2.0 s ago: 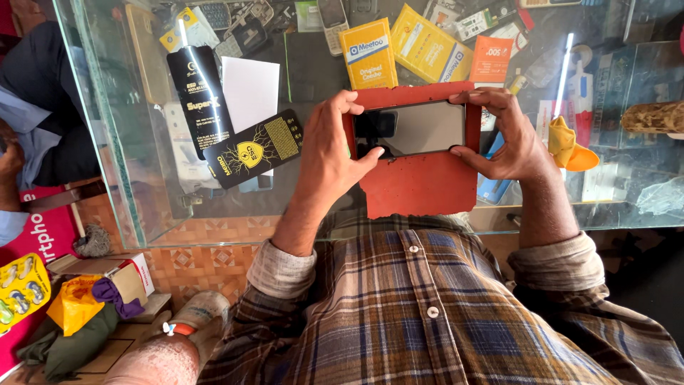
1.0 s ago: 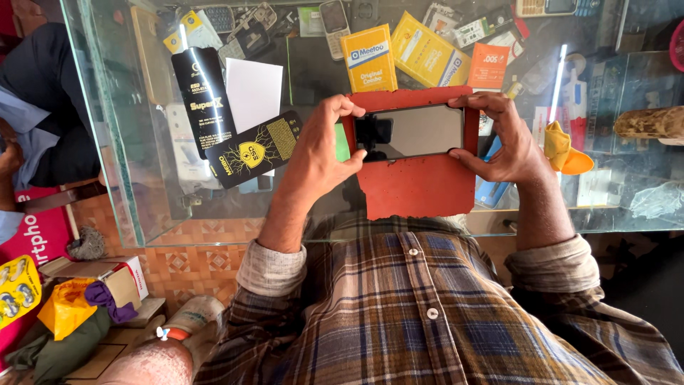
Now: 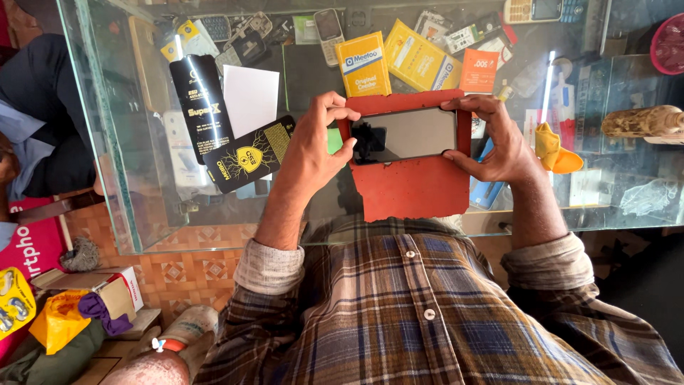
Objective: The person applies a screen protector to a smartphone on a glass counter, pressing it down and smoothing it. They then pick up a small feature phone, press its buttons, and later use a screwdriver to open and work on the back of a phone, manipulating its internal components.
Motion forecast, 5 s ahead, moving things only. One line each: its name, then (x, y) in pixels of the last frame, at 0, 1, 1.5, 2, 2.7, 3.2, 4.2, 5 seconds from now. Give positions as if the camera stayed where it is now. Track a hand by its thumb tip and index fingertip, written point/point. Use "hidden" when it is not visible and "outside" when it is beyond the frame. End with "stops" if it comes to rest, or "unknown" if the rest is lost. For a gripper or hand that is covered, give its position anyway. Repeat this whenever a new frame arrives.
left hand: (353, 142)/(340, 103) (371, 159)/(374, 146) (365, 161)/(375, 147) (375, 167)/(364, 129) (377, 166)/(368, 131) (381, 168)/(372, 128) (380, 165)/(379, 141) (378, 138)/(368, 111)
right hand: (446, 155)/(462, 103) (446, 155)/(463, 102) (446, 155)/(466, 100) (446, 155)/(465, 101) (463, 146)/(481, 92) (470, 159)/(464, 152) (424, 172)/(416, 158) (424, 174)/(414, 155)

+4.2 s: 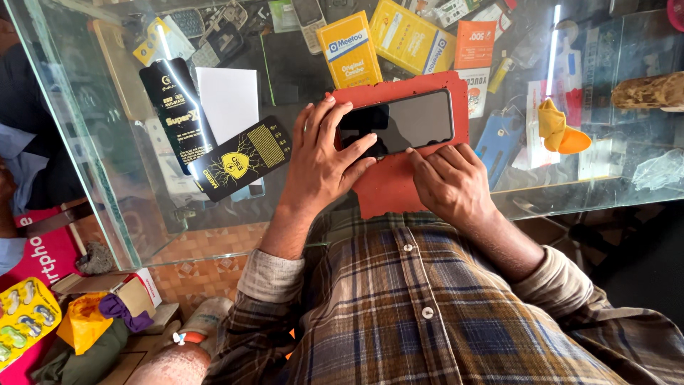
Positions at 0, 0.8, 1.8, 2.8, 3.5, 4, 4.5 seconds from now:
left hand: (374, 160)/(371, 136) (370, 132)/(357, 104) (374, 132)/(357, 106) (380, 137)/(372, 101) (413, 151)/(410, 103) (418, 149)/(411, 99) (419, 149)/(412, 99)
right hand: (421, 164)/(411, 151) (422, 167)/(409, 148) (427, 163)/(416, 146) (424, 148)/(418, 126) (442, 153)/(436, 130) (442, 164)/(435, 145) (453, 162)/(446, 141)

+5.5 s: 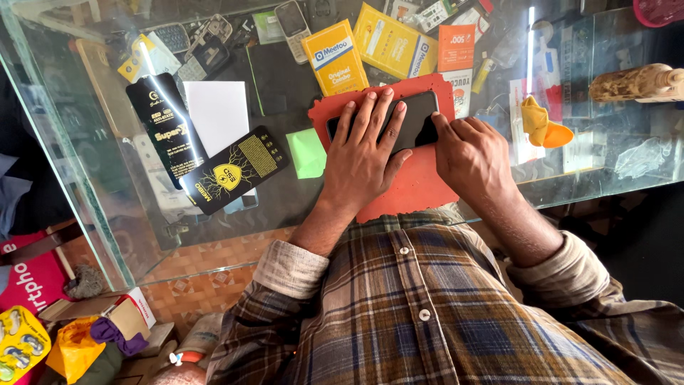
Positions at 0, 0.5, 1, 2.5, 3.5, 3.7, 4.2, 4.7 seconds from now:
pink smartphone: (384, 125) (384, 125) (384, 125) (407, 165) (403, 147) (395, 148) (365, 132) (370, 138)
yellow cleaning cloth: (543, 125) (543, 125) (543, 125) (543, 125) (543, 125) (543, 125) (493, 135) (379, 90)
left hand: (411, 151)/(400, 102) (410, 150)/(400, 102) (395, 142)/(379, 97) (385, 187)/(370, 132) (388, 157)/(385, 135) (379, 141)/(381, 126) (317, 115)/(380, 95) (331, 115)/(369, 101)
right hand: (443, 135)/(435, 115) (440, 125)/(433, 102) (434, 113)/(441, 71) (434, 164)/(450, 174) (414, 163)/(428, 141) (411, 163)/(419, 139) (483, 135)/(490, 121) (377, 118)/(371, 99)

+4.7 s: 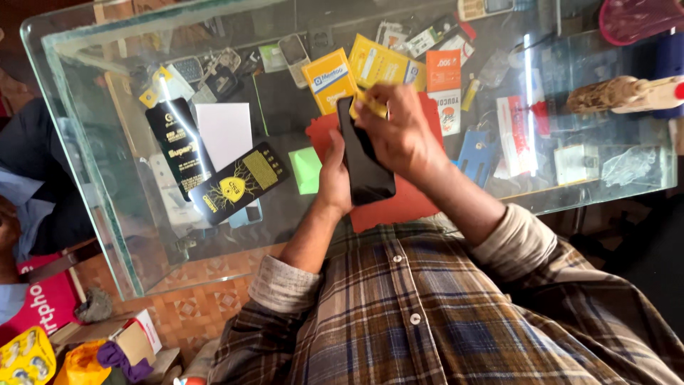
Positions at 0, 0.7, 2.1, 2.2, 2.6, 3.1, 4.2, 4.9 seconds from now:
pink smartphone: (366, 151) (366, 152) (368, 153) (365, 154) (371, 157) (366, 165) (378, 170) (378, 171)
yellow cleaning cloth: (369, 104) (343, 132) (368, 110) (368, 116) (364, 102) (375, 106) (398, 108) (362, 131)
left hand: (328, 130)/(364, 117) (302, 145)/(346, 99) (305, 152)/(347, 101) (303, 151)/(341, 104) (321, 153)/(352, 107) (353, 147)/(350, 112) (368, 153)/(345, 111) (337, 135)/(369, 99)
right hand: (368, 129)/(361, 112) (366, 155)/(350, 140) (387, 128)/(368, 118) (384, 133)/(367, 122) (379, 120)/(365, 107) (379, 126)/(365, 105) (408, 114)/(402, 99) (373, 151)/(361, 130)

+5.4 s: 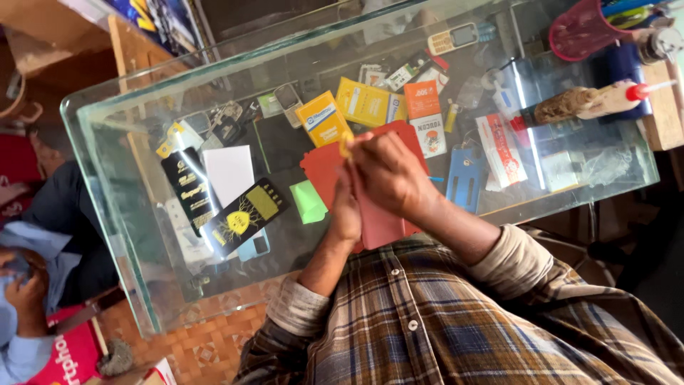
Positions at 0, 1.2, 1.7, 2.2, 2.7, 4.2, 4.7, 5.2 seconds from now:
pink smartphone: (373, 196) (360, 188) (362, 177) (366, 175) (311, 169) (347, 182) (334, 168) (322, 178)
yellow cleaning cloth: (346, 144) (365, 130) (372, 143) (380, 141) (366, 183) (338, 173) (339, 189) (375, 193)
left hand: (332, 166)/(363, 137) (345, 167)/(340, 128) (376, 179)/(372, 158) (379, 176)/(360, 138) (300, 152)/(303, 131) (283, 182)/(329, 123) (279, 171)/(312, 120) (280, 157)/(278, 126)
right hand: (357, 167)/(348, 144) (359, 165)/(362, 132) (391, 161)/(371, 136) (388, 138)/(383, 139) (371, 187)/(365, 177) (359, 196)/(340, 173) (362, 216)/(336, 198) (385, 201)/(376, 183)

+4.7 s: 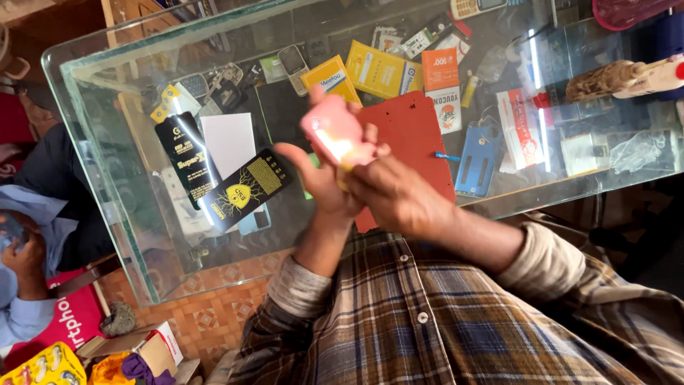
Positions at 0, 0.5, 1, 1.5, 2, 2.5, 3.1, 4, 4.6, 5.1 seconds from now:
pink smartphone: (342, 145) (329, 156) (329, 161) (374, 135) (402, 116) (490, 21) outside hidden hidden hidden
yellow cleaning cloth: (348, 170) (388, 176) (431, 124) (451, 117) (451, 117) (447, 125) (407, 162) (390, 158) (397, 155) (410, 152)
left hand: (282, 147)/(320, 91) (284, 131)/(282, 96) (285, 134)/(292, 104) (335, 119)/(322, 95) (386, 122)/(349, 79) (436, 173)/(436, 125) (421, 146)/(399, 152) (374, 143)/(378, 132) (375, 140)/(374, 135) (391, 134)/(389, 131)
right hand: (370, 199)/(343, 178) (395, 183)/(388, 164) (421, 149)/(411, 124) (418, 159)/(405, 151) (449, 141)/(434, 138) (503, 70)/(492, 68) outside unknown

